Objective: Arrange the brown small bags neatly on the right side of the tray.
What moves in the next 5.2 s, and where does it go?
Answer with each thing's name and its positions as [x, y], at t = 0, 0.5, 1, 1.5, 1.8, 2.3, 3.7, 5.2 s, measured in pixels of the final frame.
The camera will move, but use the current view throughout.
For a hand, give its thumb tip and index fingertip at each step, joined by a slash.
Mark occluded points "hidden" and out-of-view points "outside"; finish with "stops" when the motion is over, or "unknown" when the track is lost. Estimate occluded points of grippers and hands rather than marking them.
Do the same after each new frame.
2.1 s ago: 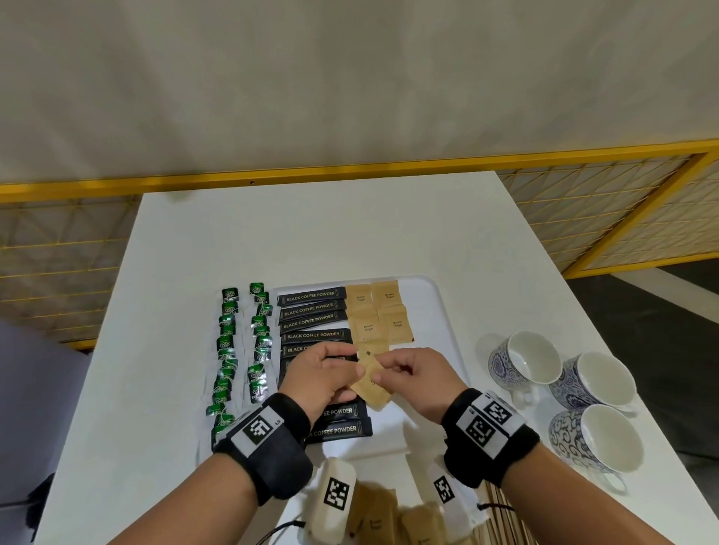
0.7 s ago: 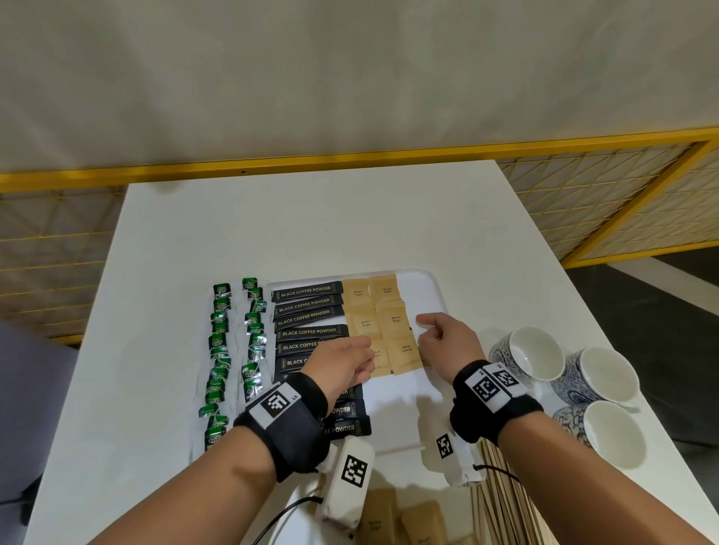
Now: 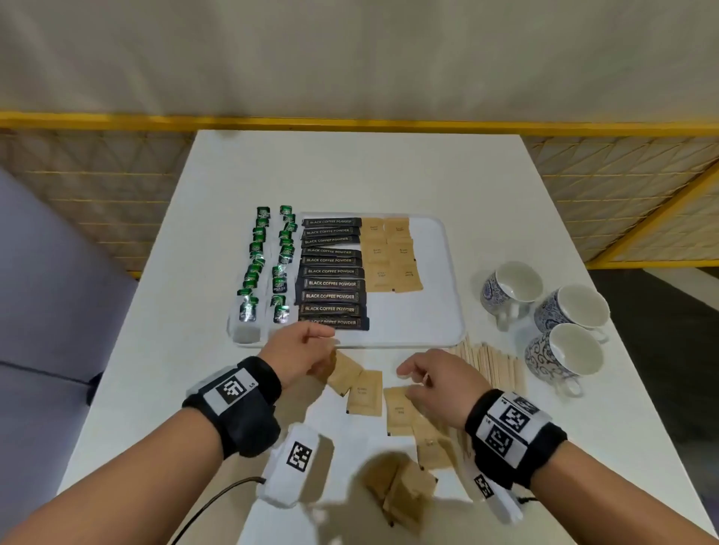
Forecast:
brown sugar packet: hidden hidden hidden hidden hidden hidden [390, 358] [385, 336]
bunch of brown sugar packets: [355, 383] [365, 395] [362, 424] [358, 405] [355, 403] [357, 392] [338, 383] [325, 321]
left hand: [331, 344]/[335, 334] [372, 436]/[365, 364] [374, 450]/[363, 379] [364, 438]/[361, 374] [360, 431]/[357, 371] [346, 407]/[352, 376] [342, 351]/[359, 343] [330, 310]/[328, 301]
right hand: [408, 383]/[396, 369] [413, 491]/[393, 402] [381, 453]/[369, 407] [404, 402]/[394, 367] [407, 438]/[390, 392] [413, 406]/[384, 387] [387, 363]/[388, 358] [403, 327]/[385, 315]

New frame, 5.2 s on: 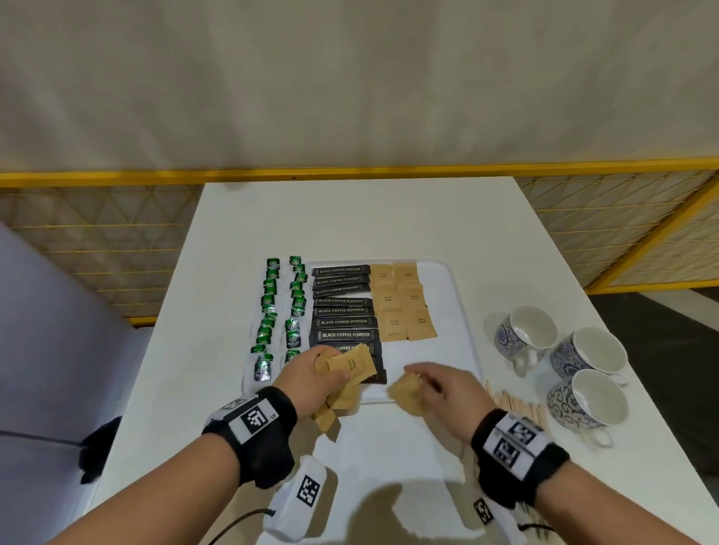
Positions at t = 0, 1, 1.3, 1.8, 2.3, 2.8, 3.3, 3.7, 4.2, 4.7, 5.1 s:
brown sugar packet: [419, 326] [419, 326] [419, 326] [417, 326] [429, 322] [427, 328] [427, 327] [440, 313] [423, 318] [418, 322] [417, 321]
brown sugar packet: [407, 392] [391, 340] stops
right hand: [423, 381]/[404, 368] [399, 337]/[406, 323] [422, 332]/[427, 327] [417, 319]/[437, 307] [434, 323]/[437, 334] [459, 320]/[450, 314] [425, 338]/[438, 324] [449, 316]/[442, 289] [432, 314]/[431, 295] [430, 316]/[432, 296] [423, 330]/[428, 299]

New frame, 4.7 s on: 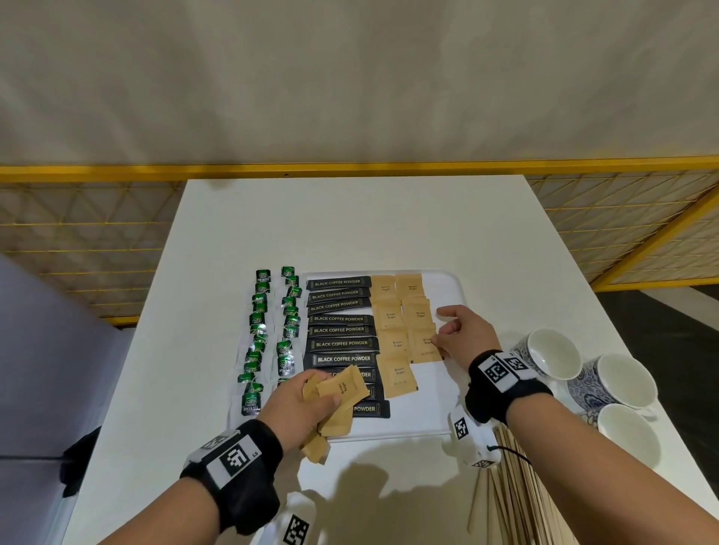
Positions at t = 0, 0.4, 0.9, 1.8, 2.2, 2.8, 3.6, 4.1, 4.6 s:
bunch of brown sugar packets: [338, 402] [338, 403] [337, 401] [349, 398] [345, 406] [344, 397] [346, 392] stops
brown sugar packet: hidden hidden hidden hidden [382, 401] [392, 416] [431, 368] [428, 374] [425, 369]
left hand: [338, 395]/[337, 385] [338, 395]/[336, 385] [336, 394]/[334, 384] [351, 392]/[348, 381] [354, 392]/[351, 381] [344, 396]/[350, 373] [342, 399]/[347, 372] [345, 396]/[346, 368] [354, 390]/[350, 368]
right hand: [436, 336]/[438, 312] [429, 352]/[434, 315] [427, 343]/[435, 309] [397, 361]/[393, 349] [383, 375]/[378, 375] [392, 420]/[384, 388] [443, 359]/[436, 355] [441, 358]/[452, 345] [449, 352]/[446, 324]

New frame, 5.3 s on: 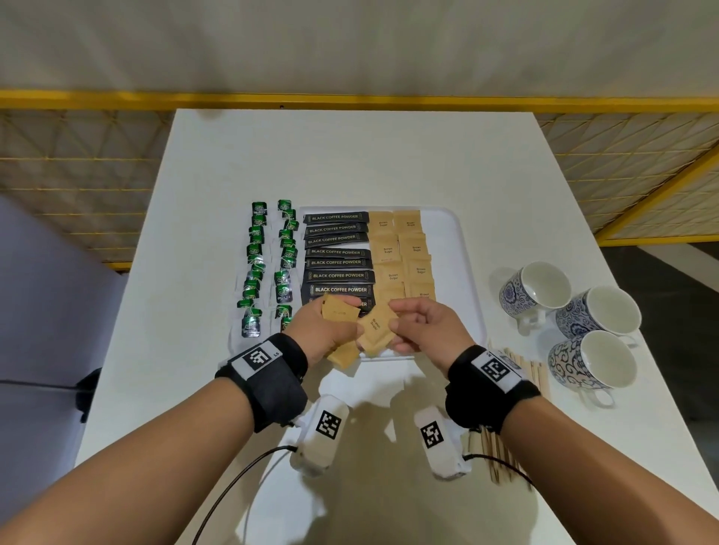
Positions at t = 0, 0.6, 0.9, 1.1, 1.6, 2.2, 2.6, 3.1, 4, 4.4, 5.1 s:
bunch of brown sugar packets: [340, 326] [342, 329] [339, 328] [343, 326] [347, 324] [346, 324] [340, 321] [342, 322] [358, 333] stops
brown sugar packet: [377, 328] [399, 329] [402, 323] [400, 320] [398, 326] [393, 326] [393, 323] [401, 308] [395, 330] stops
brown sugar packet: hidden hidden hidden hidden hidden hidden hidden hidden hidden [386, 320] [437, 311]
left hand: [361, 330]/[360, 305] [349, 320]/[357, 301] [341, 314]/[342, 296] [352, 310]/[350, 305] [349, 322]/[350, 310] [342, 330]/[349, 312] [338, 325]/[342, 308] [342, 328]/[342, 312] [361, 330]/[366, 314] [374, 334]/[367, 316] [369, 333]/[372, 316]
right hand: [391, 323]/[388, 309] [405, 320]/[403, 319] [411, 317]/[410, 315] [408, 313]/[410, 306] [404, 316]/[410, 312] [412, 321]/[405, 307] [392, 335]/[396, 302] [415, 308]/[418, 308] [405, 331]/[412, 323] [382, 318]/[373, 288] [447, 308]/[440, 314]

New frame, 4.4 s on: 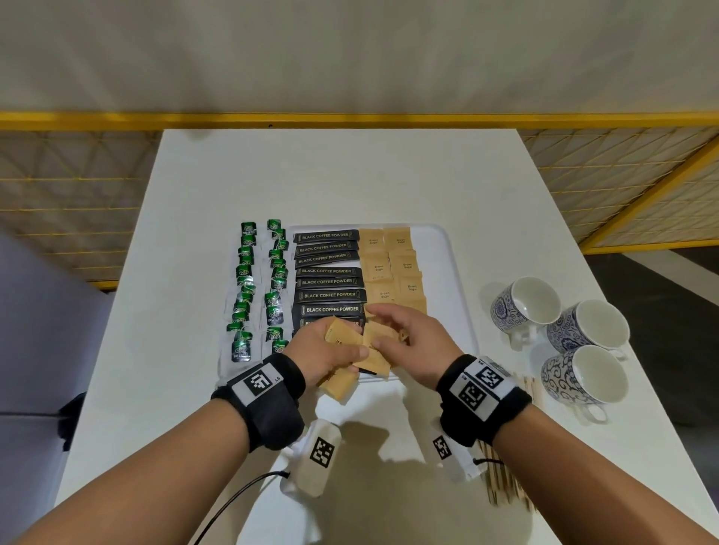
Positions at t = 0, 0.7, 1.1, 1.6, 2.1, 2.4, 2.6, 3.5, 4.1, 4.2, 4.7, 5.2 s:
bunch of brown sugar packets: [345, 355] [349, 354] [339, 369] [352, 351] [360, 328] [360, 327] [361, 329] [316, 383] [325, 391] [328, 390] [334, 391] [341, 387]
brown sugar packet: [379, 340] [437, 334] [423, 342] [425, 341] [425, 328] stops
brown sugar packet: hidden hidden hidden hidden hidden hidden hidden [382, 342] [401, 332] [402, 339] [402, 336] [407, 342]
left hand: [366, 355]/[360, 336] [362, 354]/[364, 336] [347, 368]/[355, 354] [358, 350]/[367, 334] [363, 326]/[370, 307] [365, 325]/[370, 305] [363, 331]/[368, 303] [363, 320]/[371, 328] [374, 341]/[388, 336] [379, 336]/[388, 328] [380, 336]/[382, 335] [382, 329]/[384, 327]
right hand: [374, 339]/[365, 308] [440, 326]/[433, 332] [431, 333]/[437, 327] [431, 333]/[436, 323] [448, 325]/[435, 294] [446, 316]/[435, 287] [435, 308]/[427, 285] [395, 340]/[397, 323] [401, 337]/[400, 335] [400, 345]/[400, 341] [401, 361]/[401, 343] [402, 340]/[394, 343]

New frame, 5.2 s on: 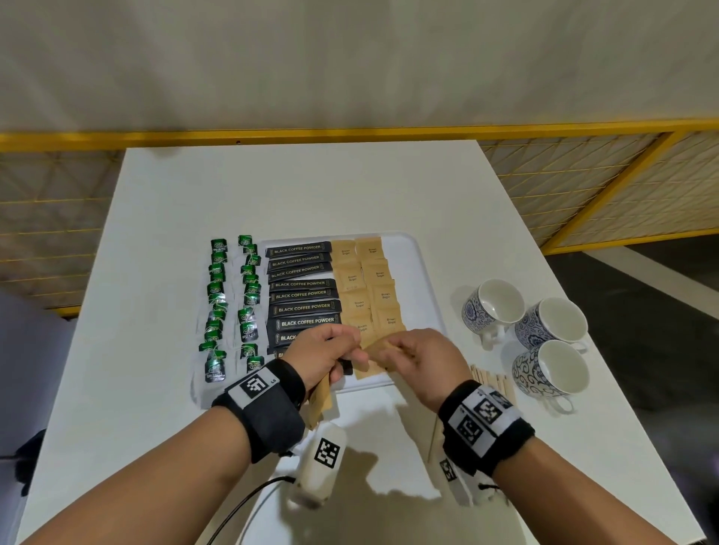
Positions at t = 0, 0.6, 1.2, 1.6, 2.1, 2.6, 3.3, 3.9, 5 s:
bunch of brown sugar packets: [319, 400] [320, 419] [321, 412] [327, 408] hidden hidden hidden hidden hidden
brown sugar packet: [381, 349] [406, 357] [403, 357] [400, 347] stops
brown sugar packet: hidden hidden hidden hidden [358, 380] [353, 367] [361, 350] [376, 347] [369, 360]
left hand: [358, 339]/[359, 336] [356, 372]/[366, 370] [350, 359]/[362, 355] [340, 340]/[353, 340] [343, 383]/[348, 370] [344, 370]/[345, 351] [353, 364]/[349, 351] [336, 357]/[348, 348] [361, 361]/[359, 334]
right hand: [376, 348]/[369, 351] [415, 351]/[429, 362] [414, 351]/[412, 344] [336, 380]/[345, 395] [361, 375]/[367, 384] [342, 390]/[352, 352] [372, 338]/[380, 343] [378, 345]/[372, 331] [396, 351]/[407, 323]

